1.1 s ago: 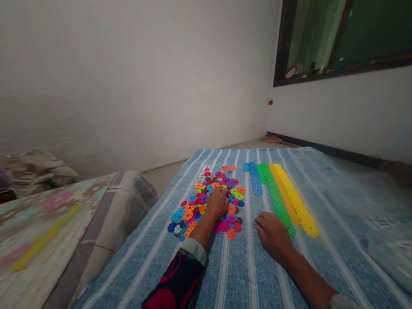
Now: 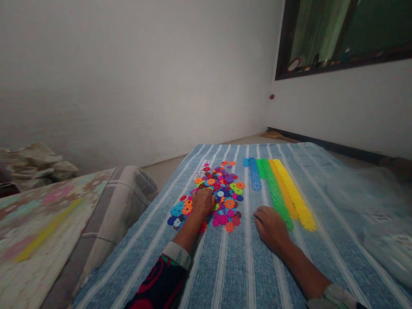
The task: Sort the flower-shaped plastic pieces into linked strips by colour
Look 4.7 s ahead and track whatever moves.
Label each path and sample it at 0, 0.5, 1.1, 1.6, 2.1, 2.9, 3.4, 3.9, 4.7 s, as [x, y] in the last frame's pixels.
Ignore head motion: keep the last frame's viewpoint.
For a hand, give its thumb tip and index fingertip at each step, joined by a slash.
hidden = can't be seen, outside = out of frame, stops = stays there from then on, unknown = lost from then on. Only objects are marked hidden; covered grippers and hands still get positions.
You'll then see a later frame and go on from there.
light blue flower piece: hidden hidden hidden hidden hidden hidden [227, 184] [225, 194] [239, 209]
left hand: [213, 196]/[212, 196] [218, 198]/[221, 196] [219, 196]/[220, 193] [230, 190]/[233, 185] [228, 190]/[225, 191] [230, 181]/[231, 180] [226, 184]/[227, 188] [224, 194]/[225, 198] [236, 211]/[237, 213]
right hand: [257, 218]/[254, 219] [257, 218]/[254, 219] [257, 218]/[254, 219] [257, 218]/[253, 218] [256, 217]/[253, 218] [257, 219]/[253, 219] [257, 216]/[254, 216] [257, 216]/[255, 218] [242, 208]/[239, 210]

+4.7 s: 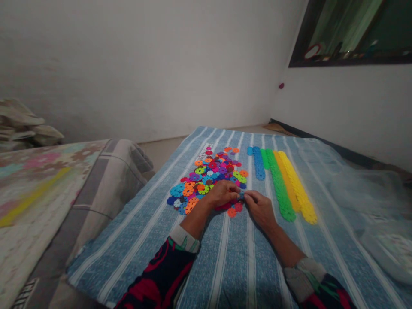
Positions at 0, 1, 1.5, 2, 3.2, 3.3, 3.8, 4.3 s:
light blue flower piece: hidden hidden [232, 201] [239, 193] [241, 196] stops
light blue flower piece: hidden hidden hidden hidden [225, 195] [225, 195] [228, 193] [241, 196]
left hand: [238, 197]/[238, 199] [226, 203]/[225, 206] [226, 203]/[228, 204] [236, 195]/[238, 195] [220, 189]/[223, 187] [222, 195]/[226, 194] [229, 194]/[225, 195] [242, 197]/[239, 197]

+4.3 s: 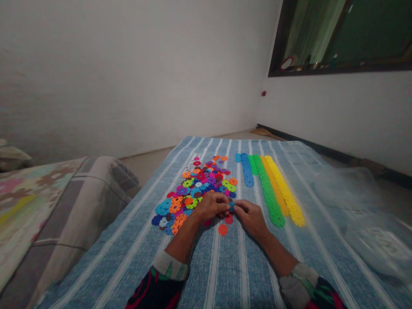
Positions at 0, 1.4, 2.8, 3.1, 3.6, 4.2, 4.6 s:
light blue flower piece: [232, 207] [237, 158] [235, 160] [239, 160] stops
light blue flower piece: [232, 207] [236, 158] hidden hidden hidden hidden hidden
light blue flower piece: [231, 207] [236, 158] hidden hidden hidden hidden hidden
left hand: [232, 208]/[230, 209] [205, 187]/[206, 192] [207, 190]/[208, 196] [206, 189]/[208, 194] [203, 184]/[204, 190] [200, 193]/[201, 197] [191, 199]/[191, 196]
right hand: [234, 207]/[230, 206] [239, 160]/[238, 160] [235, 159]/[234, 162] [239, 155]/[237, 156] [235, 202]/[233, 204] [239, 207]/[234, 206] [240, 208]/[235, 206]

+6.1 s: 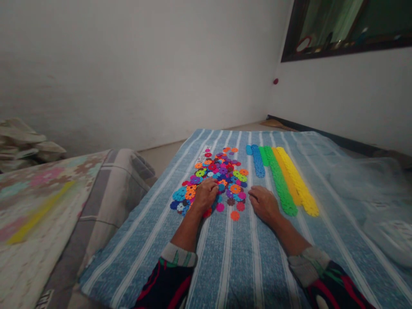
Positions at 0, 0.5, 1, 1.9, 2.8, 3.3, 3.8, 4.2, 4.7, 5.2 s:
light blue flower piece: [221, 188] [217, 187] [232, 191] [248, 191] [248, 192] [247, 191] [242, 199] [242, 198] [244, 194] [245, 194]
light blue flower piece: hidden hidden hidden hidden [219, 186] [218, 184] [241, 199] [240, 198] [245, 194] [245, 194]
left hand: [217, 187]/[221, 191] [214, 184]/[215, 191] [229, 190]/[230, 196] [215, 206]/[217, 201] [217, 187]/[219, 191] [216, 187]/[221, 182] [238, 198]/[243, 199] [231, 198]/[235, 203] [204, 204]/[202, 206] [203, 205]/[201, 206]

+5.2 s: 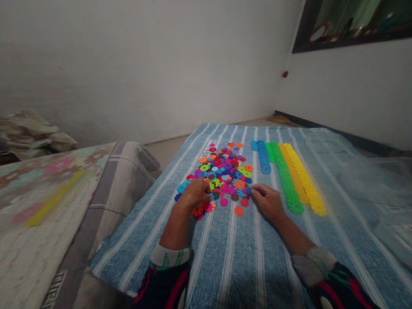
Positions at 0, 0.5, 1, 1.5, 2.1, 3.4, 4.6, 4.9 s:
light blue flower piece: [249, 190] [249, 190] [241, 193] [242, 191] [247, 165] [254, 150] stops
light blue flower piece: [249, 190] [249, 190] [241, 193] [243, 190] [247, 164] hidden hidden hidden
left hand: [206, 198]/[205, 199] [208, 194]/[205, 196] [239, 193]/[235, 194] [241, 193]/[238, 195] [233, 185]/[232, 190] [216, 178]/[218, 185] [202, 199]/[199, 199] [203, 200]/[200, 198]
right hand: [252, 190]/[249, 191] [252, 190]/[249, 191] [246, 192]/[242, 192] [246, 192]/[240, 189] [249, 165]/[248, 167] [250, 164]/[248, 165] [251, 199]/[248, 201] [251, 199]/[248, 201]

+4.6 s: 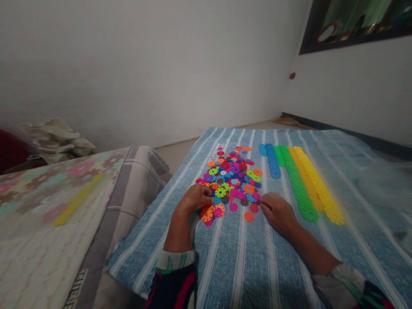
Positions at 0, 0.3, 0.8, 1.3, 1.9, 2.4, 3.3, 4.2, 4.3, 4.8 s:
light blue flower piece: hidden hidden hidden hidden [218, 191] [247, 197] [259, 197] [257, 199] stops
left hand: [211, 202]/[209, 202] [212, 203]/[210, 202] [212, 200]/[211, 199] [213, 198]/[214, 197] [218, 194]/[212, 194] [243, 199]/[238, 198] [223, 193]/[221, 195] [222, 204]/[221, 203] [221, 205]/[219, 203] [223, 200]/[224, 199]
right hand: [261, 203]/[258, 206] [261, 204]/[258, 206] [262, 203]/[258, 205] [261, 203]/[257, 204] [261, 202]/[258, 204] [253, 203]/[248, 195] [261, 197]/[259, 195] [260, 198]/[256, 196] stops

